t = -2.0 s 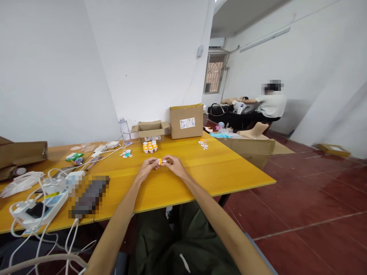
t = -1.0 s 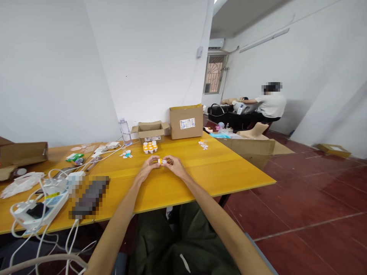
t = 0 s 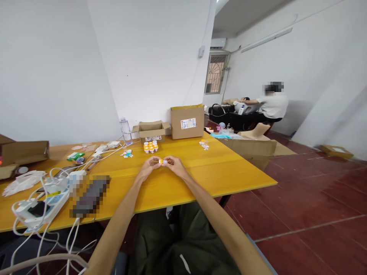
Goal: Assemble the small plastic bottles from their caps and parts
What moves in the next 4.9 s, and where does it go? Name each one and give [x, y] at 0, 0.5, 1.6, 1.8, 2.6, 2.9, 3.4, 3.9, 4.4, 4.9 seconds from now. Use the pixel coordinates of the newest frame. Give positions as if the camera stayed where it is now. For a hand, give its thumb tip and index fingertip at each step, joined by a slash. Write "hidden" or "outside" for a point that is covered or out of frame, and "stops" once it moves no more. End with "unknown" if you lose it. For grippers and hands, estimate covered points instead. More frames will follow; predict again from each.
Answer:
small white bottle with orange collar: [162, 162] [162, 163] [162, 162] [162, 163] [162, 162] [162, 163] [162, 163] [161, 163] [164, 160] [164, 148]
right hand: [161, 164]/[161, 162] [161, 165]/[161, 162] [161, 165]/[161, 162] [161, 166]/[161, 162] [162, 165]/[161, 162] [162, 166]/[161, 163] [161, 167]/[161, 163] [160, 167]/[159, 164] [161, 165]/[161, 162] [161, 152]/[162, 150]

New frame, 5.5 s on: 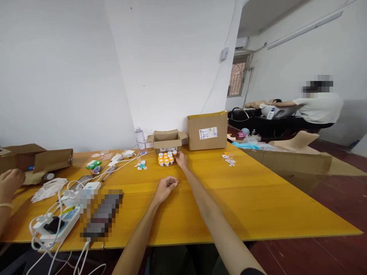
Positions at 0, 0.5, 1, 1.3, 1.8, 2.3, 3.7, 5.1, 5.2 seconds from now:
bunch of small plastic parts: [229, 160] [229, 160] [229, 160] [228, 159] [215, 160] [198, 170] [191, 184] stops
left hand: [178, 185]/[177, 182] [179, 184]/[177, 183] [179, 183]/[177, 184] [179, 181]/[177, 181] [180, 177]/[177, 177] [181, 174]/[178, 172] [181, 182]/[182, 172] stops
right hand: [174, 158]/[172, 154] [207, 170]/[209, 159] [224, 150]/[226, 151] [217, 155]/[219, 154] [208, 161]/[209, 161] [192, 170]/[193, 168] [182, 168]/[182, 171] [192, 176]/[192, 175] [190, 182]/[190, 181]

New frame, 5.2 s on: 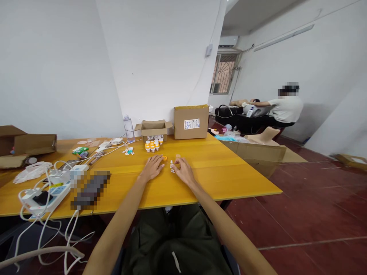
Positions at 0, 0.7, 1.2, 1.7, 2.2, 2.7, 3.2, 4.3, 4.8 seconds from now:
round white plastic cap: hidden [157, 161] [159, 161] [164, 164] [166, 167] stops
left hand: [163, 166]/[165, 159] [159, 164]/[158, 160] [159, 162]/[160, 160] [164, 165]/[166, 162] [166, 169]/[169, 166] stops
right hand: [172, 165]/[172, 164] [177, 165]/[174, 164] [172, 164]/[170, 165] [167, 168]/[165, 169] [171, 167]/[167, 168] [171, 167]/[166, 168] stops

